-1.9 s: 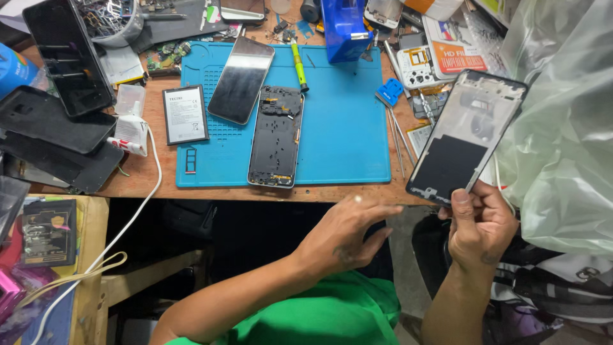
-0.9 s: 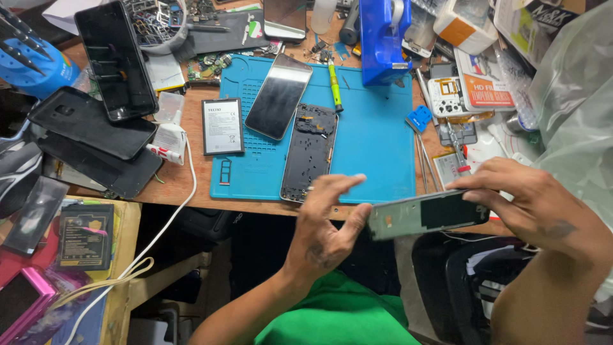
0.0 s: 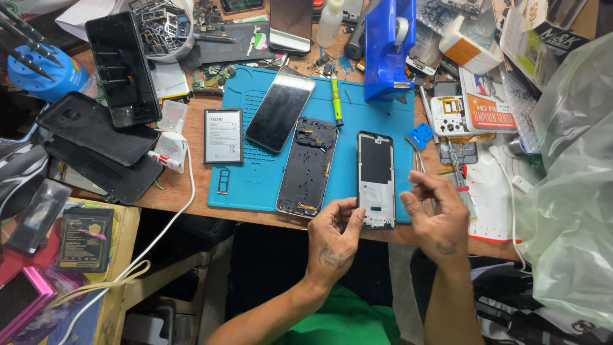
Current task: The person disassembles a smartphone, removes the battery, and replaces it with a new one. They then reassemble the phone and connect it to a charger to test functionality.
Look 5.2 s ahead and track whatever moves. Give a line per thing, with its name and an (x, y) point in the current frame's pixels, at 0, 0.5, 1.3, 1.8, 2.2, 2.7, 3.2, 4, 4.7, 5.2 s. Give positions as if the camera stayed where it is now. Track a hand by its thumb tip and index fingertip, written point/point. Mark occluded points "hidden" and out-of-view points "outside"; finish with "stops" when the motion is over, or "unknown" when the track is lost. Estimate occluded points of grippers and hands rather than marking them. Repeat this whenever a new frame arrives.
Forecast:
phone midframe with circuit board: (375, 180) (373, 179) (370, 172) (369, 173) (372, 173) (377, 173) (377, 175) (374, 167) (377, 167) (372, 170)
left hand: (363, 209)/(365, 202) (366, 221)/(355, 193) (359, 223)/(354, 190) (371, 227)/(377, 209) (378, 232)/(382, 218) (376, 231)/(380, 219) (375, 230)/(381, 220) (379, 219)/(378, 215) (377, 220)/(377, 216) (384, 343)/(394, 326)
right hand: (402, 195)/(414, 173) (388, 204)/(398, 191) (388, 203)/(394, 193) (387, 199)/(393, 189) (401, 163)/(403, 160) (397, 138)/(399, 140) (402, 137)/(405, 138) (406, 222)/(392, 202) (402, 235)/(402, 225) (391, 230)/(394, 225)

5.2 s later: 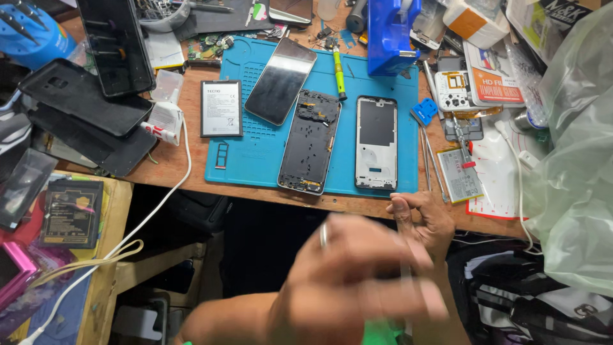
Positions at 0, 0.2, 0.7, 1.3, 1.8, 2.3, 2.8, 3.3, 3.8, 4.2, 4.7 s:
bubble wrap pouch with handwriting: hidden hidden hidden hidden outside outside outside outside outside (377, 193) (380, 213)
left hand: (391, 295)/(402, 275) outside/(408, 338) (383, 323)/(412, 305) (312, 186)/(320, 167) (258, 178)/(262, 169) (249, 180)/(252, 172) outside outside outside (385, 205)/(395, 137) (390, 206)/(399, 171)
right hand: (395, 200)/(398, 196) (390, 200)/(391, 198) (385, 193)/(387, 189) (391, 180)/(392, 176) (384, 177)/(385, 173) (375, 179)/(375, 176) (359, 186)/(359, 183) (367, 184)/(366, 186) (397, 173)/(395, 172) (431, 192)/(442, 172) (426, 194)/(426, 171)

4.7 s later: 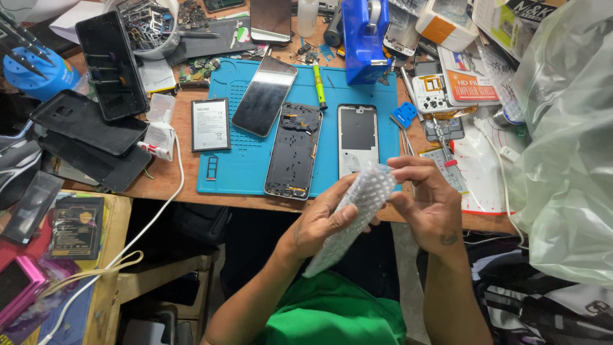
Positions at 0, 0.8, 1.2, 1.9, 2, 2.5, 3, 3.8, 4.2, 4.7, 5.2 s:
phone midframe with circuit board: (358, 144) (358, 144) (358, 144) (358, 144) (358, 144) (358, 144) (358, 144) (358, 144) (358, 144) (364, 148) (365, 157)
bubble wrap pouch with handwriting: (352, 217) (340, 189) (321, 180) (102, 135) (49, 145) (35, 173) stops
replacement screen with flex cable: hidden hidden (393, 179) (402, 155) (403, 156) (405, 162) (408, 174) (435, 158) (434, 162) (433, 166) (438, 173)
left hand: (355, 209)/(372, 175) (348, 215)/(382, 147) (321, 199)/(357, 132) (135, 170)/(73, 94) (88, 172)/(7, 105) (281, 170)/(251, 114) (382, 200)/(375, 176) (371, 200)/(397, 169) (382, 216)/(353, 155) (362, 192)/(329, 162) (362, 159)/(348, 143)
right hand: (394, 196)/(395, 174) (405, 188)/(385, 184) (397, 176)/(385, 175) (456, 150)/(439, 134) (458, 151)/(443, 135) (457, 148)/(443, 131) (468, 144)/(450, 135) (425, 177)/(410, 145) (454, 176)/(414, 138) (449, 177)/(413, 145) (465, 183)/(422, 148)

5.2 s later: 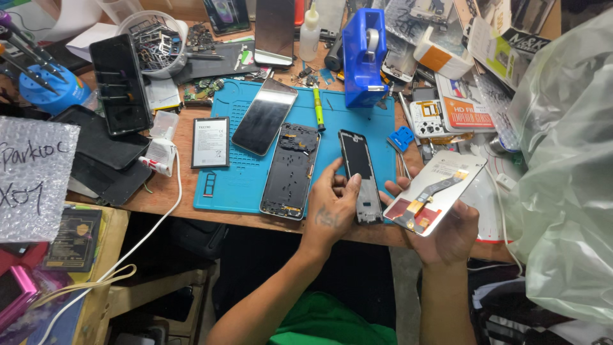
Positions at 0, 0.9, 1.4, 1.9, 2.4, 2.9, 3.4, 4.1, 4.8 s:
phone midframe with circuit board: (361, 176) (360, 164) (360, 157) (377, 159) (385, 163) (390, 161) (395, 162) stops
replacement screen with flex cable: (435, 193) (451, 192) (454, 200) (470, 197) (445, 186) (432, 177) (419, 171) (408, 169) (427, 172)
left hand: (360, 176)/(348, 160) (350, 164)/(362, 157) (345, 163)/(356, 141) (370, 182)/(365, 133) (379, 208)/(379, 127) (388, 204)/(387, 125) (392, 205)/(390, 130) (399, 204)/(391, 126) (395, 206)/(389, 132)
right hand: (462, 204)/(420, 168) (461, 214)/(428, 166) (433, 234)/(457, 182) (442, 236)/(474, 179) (429, 225)/(452, 164) (411, 219)/(439, 154) (400, 218)/(426, 149) (396, 219)/(420, 149) (403, 216)/(433, 148)

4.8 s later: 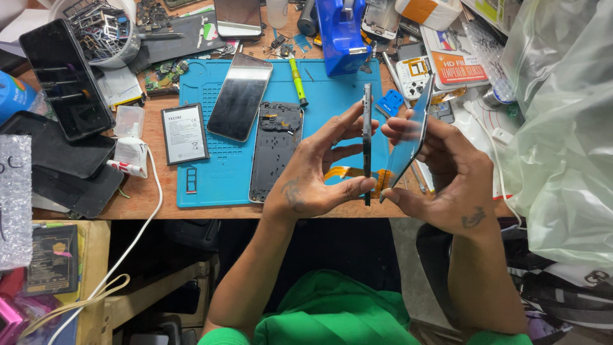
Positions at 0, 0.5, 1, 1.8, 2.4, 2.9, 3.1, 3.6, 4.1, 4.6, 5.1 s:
phone midframe with circuit board: (368, 143) (361, 141) (365, 139) (369, 138) (363, 139) (372, 137) (373, 136) (366, 134) (362, 135) (356, 139) (349, 132)
replacement screen with flex cable: (408, 142) (398, 141) (388, 140) (393, 126) (388, 126) (409, 122) (410, 121) (385, 124) (370, 133) (360, 138) (352, 132)
left hand: (376, 185)/(363, 101) (370, 180)/(356, 96) (374, 178)/(355, 102) (381, 171)/(358, 100) (377, 166)/(352, 99) (392, 161)/(355, 100) (390, 165)/(358, 103) (376, 166)/(360, 97) (371, 165)/(357, 100) (366, 163)/(354, 102) (357, 147)/(347, 101)
right hand: (387, 194)/(412, 114) (382, 196)/(399, 119) (379, 193)/(387, 123) (383, 181)/(378, 123) (383, 178)/(376, 119) (404, 166)/(388, 118) (401, 164)/(387, 121) (378, 177)/(375, 117) (373, 182)/(374, 118) (370, 181)/(369, 130) (360, 206)/(366, 151)

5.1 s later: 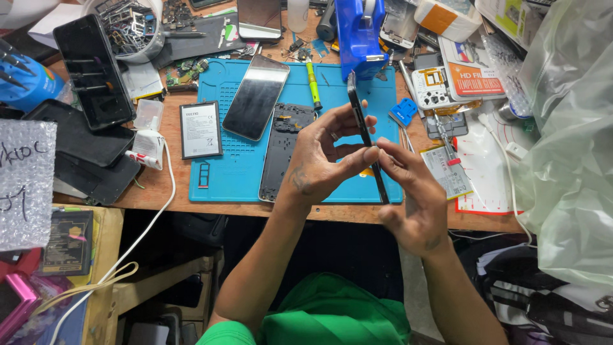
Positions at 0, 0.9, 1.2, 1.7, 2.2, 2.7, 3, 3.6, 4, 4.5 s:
phone midframe with circuit board: (367, 138) (376, 143) (374, 146) (372, 144) (377, 151) (376, 162) (373, 164) (382, 153) stops
replacement screen with flex cable: (370, 138) (376, 143) (374, 146) (372, 144) (377, 151) (376, 162) (373, 164) (382, 153) stops
left hand: (375, 153)/(366, 108) (351, 113)/(366, 124) (341, 104)/(356, 135) (326, 101)/(342, 137) (324, 111)/(354, 107) (369, 127)/(375, 116) (363, 127)/(367, 120) (346, 118)/(345, 115) (345, 122)/(346, 120) (363, 136)/(350, 125)
right hand: (373, 211)/(382, 157) (383, 190)/(379, 171) (387, 195)/(375, 174) (401, 194)/(386, 185) (399, 196)/(397, 185) (399, 200)/(402, 192) (397, 203)/(400, 196) (405, 202)/(396, 190) (403, 204)/(389, 194) (396, 196)/(405, 187)

